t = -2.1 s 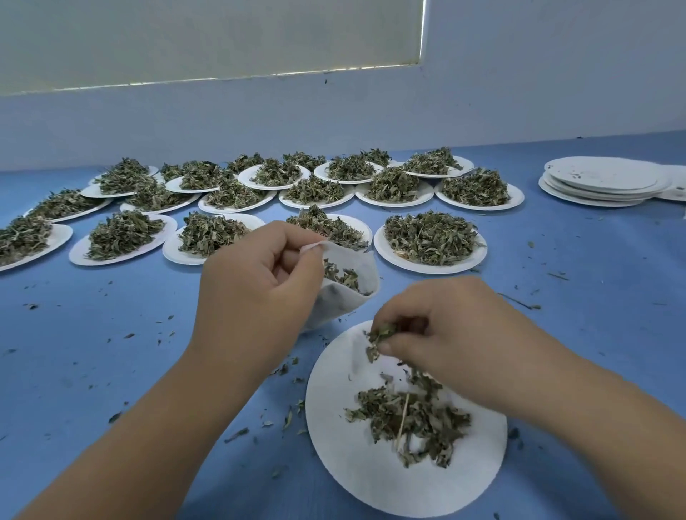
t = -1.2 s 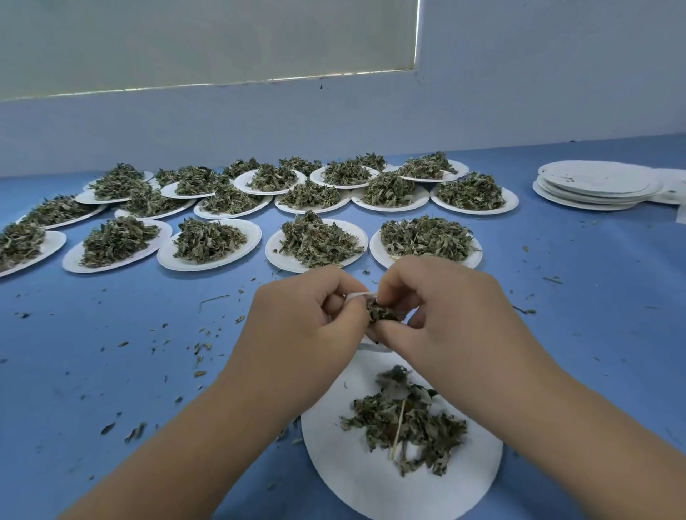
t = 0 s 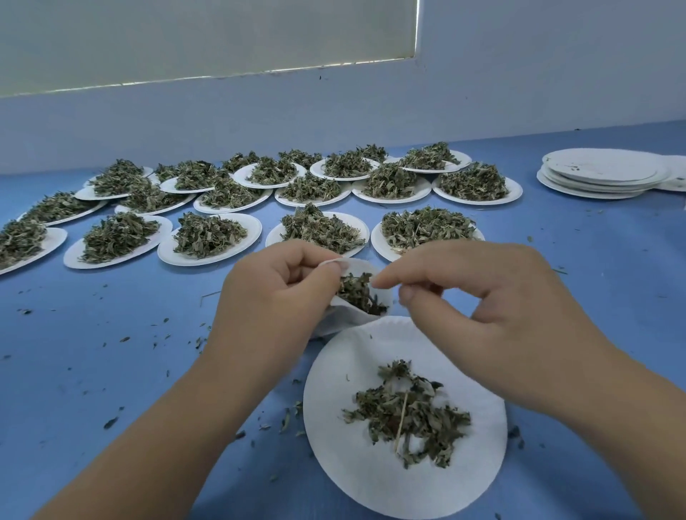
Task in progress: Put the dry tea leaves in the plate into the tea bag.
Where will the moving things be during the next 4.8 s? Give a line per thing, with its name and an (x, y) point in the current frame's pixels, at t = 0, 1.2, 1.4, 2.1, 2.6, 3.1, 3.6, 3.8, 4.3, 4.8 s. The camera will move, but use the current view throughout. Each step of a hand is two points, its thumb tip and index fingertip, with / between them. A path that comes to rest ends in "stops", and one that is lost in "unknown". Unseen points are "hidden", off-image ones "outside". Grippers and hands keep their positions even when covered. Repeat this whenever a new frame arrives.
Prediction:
white tea bag: (352, 298) (334, 292) (330, 288) (320, 274) (345, 292) (363, 301) (378, 310) (376, 311) (375, 313) (356, 302)
dry tea leaves: (408, 414) (408, 414) (408, 414) (386, 402) (392, 368) (396, 307) (400, 309) (395, 311) (381, 313) (362, 297)
left hand: (337, 261)/(350, 273) (317, 244)/(337, 255) (309, 239)/(328, 247) (294, 228)/(313, 233) (326, 258)/(343, 263) (351, 278)/(368, 286) (370, 289)/(381, 296) (369, 289)/(382, 296) (358, 276)/(375, 283) (330, 261)/(351, 269)
right hand: (403, 290)/(369, 289) (401, 320)/(398, 311) (443, 429)/(368, 368) (385, 418)/(346, 391) (391, 384)/(371, 360) (401, 322)/(385, 315) (380, 327)/(398, 310) (378, 327)/(381, 314) (384, 307)/(365, 310) (446, 432)/(369, 364)

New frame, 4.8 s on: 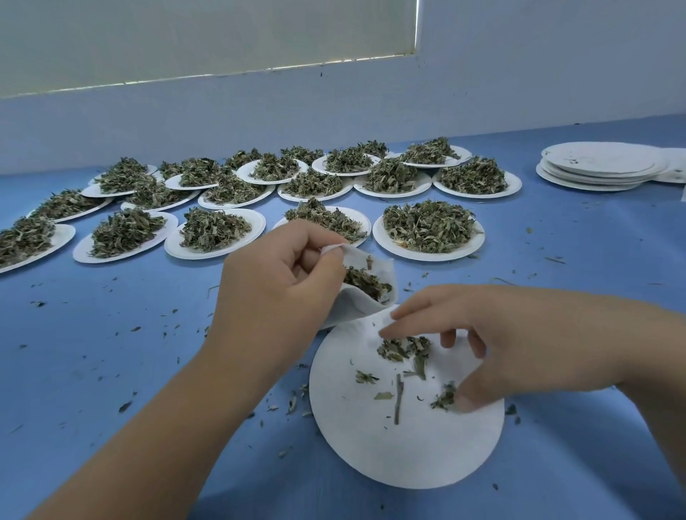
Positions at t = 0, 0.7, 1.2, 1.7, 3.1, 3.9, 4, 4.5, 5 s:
white tea bag: (359, 287) (363, 288) (364, 289) (367, 295) (368, 287) (374, 282) (378, 286) (352, 267) (342, 263)
dry tea leaves: (364, 283) (369, 284) (372, 286) (379, 292) hidden (371, 271) (373, 274) hidden hidden
left hand: (333, 249)/(354, 255) (337, 250)/(358, 255) (340, 251)/(359, 254) (355, 262)/(372, 262) (364, 264)/(387, 268) (359, 259)/(374, 262) (358, 264)/(378, 261) (345, 238)/(357, 250) (323, 229)/(338, 242)
right hand: (446, 410)/(371, 346) (397, 355)/(372, 349) (408, 357)/(393, 361) (389, 302)/(384, 297) (374, 295)/(359, 294) (357, 294)/(386, 256) (346, 297)/(370, 258) (335, 259)/(339, 267) (324, 249)/(329, 259)

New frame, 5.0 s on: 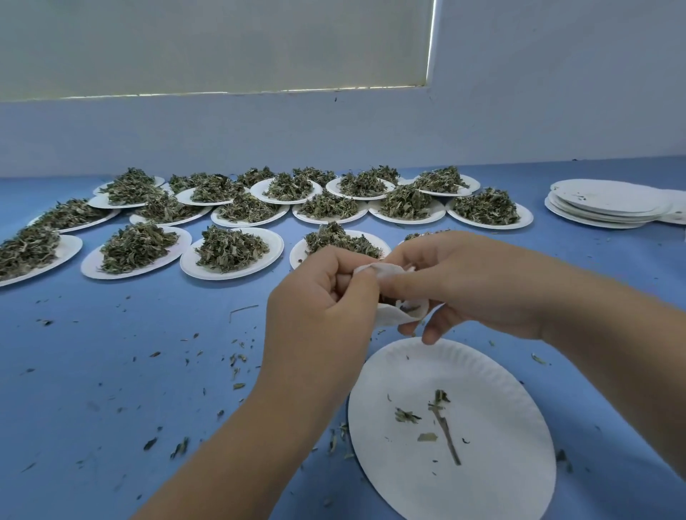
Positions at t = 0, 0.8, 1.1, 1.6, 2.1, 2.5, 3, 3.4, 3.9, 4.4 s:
white tea bag: (391, 298) (384, 296) (377, 294) (377, 296) (379, 297) (378, 295) (387, 298) (392, 302) (420, 321) (428, 321)
left hand: (375, 264)/(394, 279) (353, 257)/(375, 267) (349, 249)/(373, 255) (348, 250)/(372, 254) (351, 253)/(374, 255) (349, 251)/(373, 253) (358, 257)/(380, 261) (365, 261)/(388, 265) (403, 285)/(424, 295) (419, 295)/(440, 306)
right hand: (371, 283)/(371, 292) (427, 343)/(416, 330) (451, 465)/(410, 390) (409, 431)/(382, 421) (414, 435)/(376, 432) (427, 424)/(391, 402) (417, 395)/(400, 408) (445, 399)/(432, 407) (442, 320)/(432, 322) (421, 325)/(422, 329)

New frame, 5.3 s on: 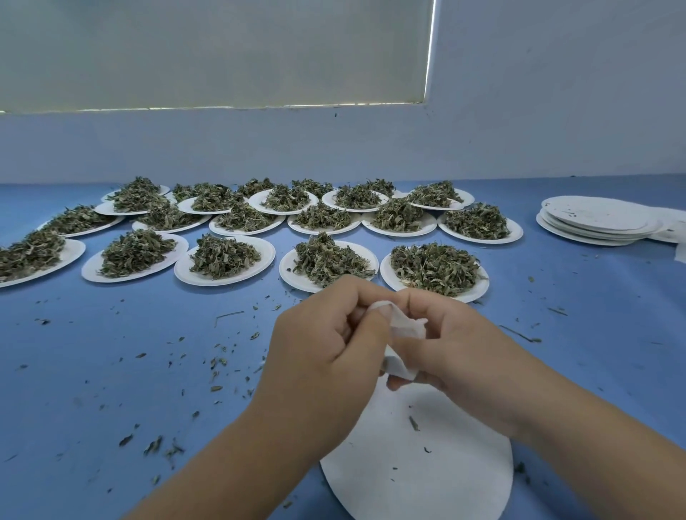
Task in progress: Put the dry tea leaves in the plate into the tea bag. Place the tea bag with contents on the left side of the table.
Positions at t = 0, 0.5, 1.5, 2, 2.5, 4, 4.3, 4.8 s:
white tea bag: (399, 338) (392, 336) (307, 307) outside outside hidden hidden hidden
white paper plate: (417, 456) (417, 456) (417, 456) (417, 456) (417, 456) (417, 456) (417, 456) (434, 441)
left hand: (387, 307)/(412, 311) (378, 307)/(407, 313) (273, 324)/(260, 345) outside outside (188, 343)/(230, 330) (343, 361)/(340, 344) (379, 369)/(354, 347)
right hand: (370, 346)/(361, 331) (369, 327)/(362, 318) (314, 326)/(309, 305) outside outside (168, 284)/(148, 291) (387, 282)/(369, 288) (467, 370)/(476, 370)

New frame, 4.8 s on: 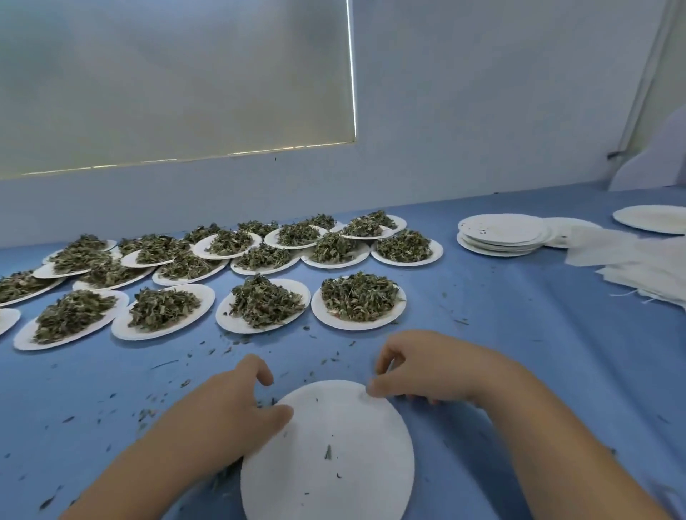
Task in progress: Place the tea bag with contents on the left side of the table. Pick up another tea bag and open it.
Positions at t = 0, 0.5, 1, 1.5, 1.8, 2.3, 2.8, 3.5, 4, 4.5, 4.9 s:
white paper plate: (328, 459) (355, 431) (421, 292) (492, 222) (495, 226) stops
white tea bag: hidden outside outside outside outside outside outside (623, 322) (430, 335) (344, 398) (314, 411)
left hand: (293, 400)/(272, 382) (308, 364)/(307, 345) (363, 289)/(359, 284) (375, 293)/(380, 295) (382, 295)/(389, 297) (399, 302)/(403, 308) (398, 314)/(409, 319) (401, 320)/(414, 325) (346, 267)/(372, 281) (315, 368)/(321, 331) (287, 407)/(308, 373)
right hand: (365, 389)/(381, 387) (388, 354)/(397, 359) (464, 300)/(461, 301) (520, 232)/(517, 231) (511, 245)/(510, 243) (519, 263)/(515, 270) (640, 305)/(663, 292) (603, 302)/(613, 319) (469, 288)/(457, 303) (353, 335)/(346, 342) (421, 301)/(424, 308)

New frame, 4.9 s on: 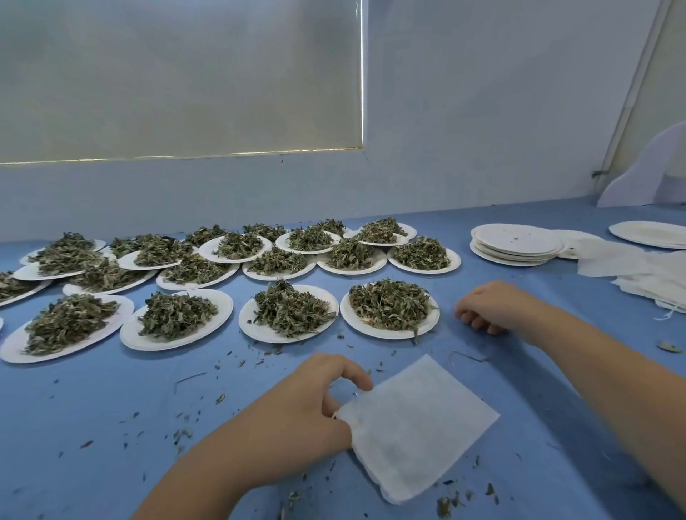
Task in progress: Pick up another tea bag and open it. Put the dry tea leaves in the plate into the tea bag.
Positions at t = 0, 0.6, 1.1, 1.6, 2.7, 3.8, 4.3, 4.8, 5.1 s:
white tea bag: (418, 429) (428, 427) (395, 365) (289, 302) (283, 317) (309, 322) (308, 345) (320, 337) (304, 345)
paper plate heaped with tea leaves: (389, 308) (389, 308) (386, 306) (417, 317) (392, 439) stops
left hand: (355, 423)/(380, 386) (370, 441)/(400, 414) (348, 359)/(361, 376) (233, 297)/(243, 304) (246, 314)/(258, 319) (322, 341)/(296, 358) (293, 331)/(277, 346) (301, 346)/(301, 349) (266, 333)/(272, 325)
right hand: (457, 310)/(460, 317) (437, 304)/(444, 309) (433, 305)/(435, 304) (458, 315)/(460, 316) (386, 313)/(383, 319) (315, 329)/(300, 300) (330, 345)/(303, 316) (304, 342)/(293, 319) (325, 349)/(307, 315)

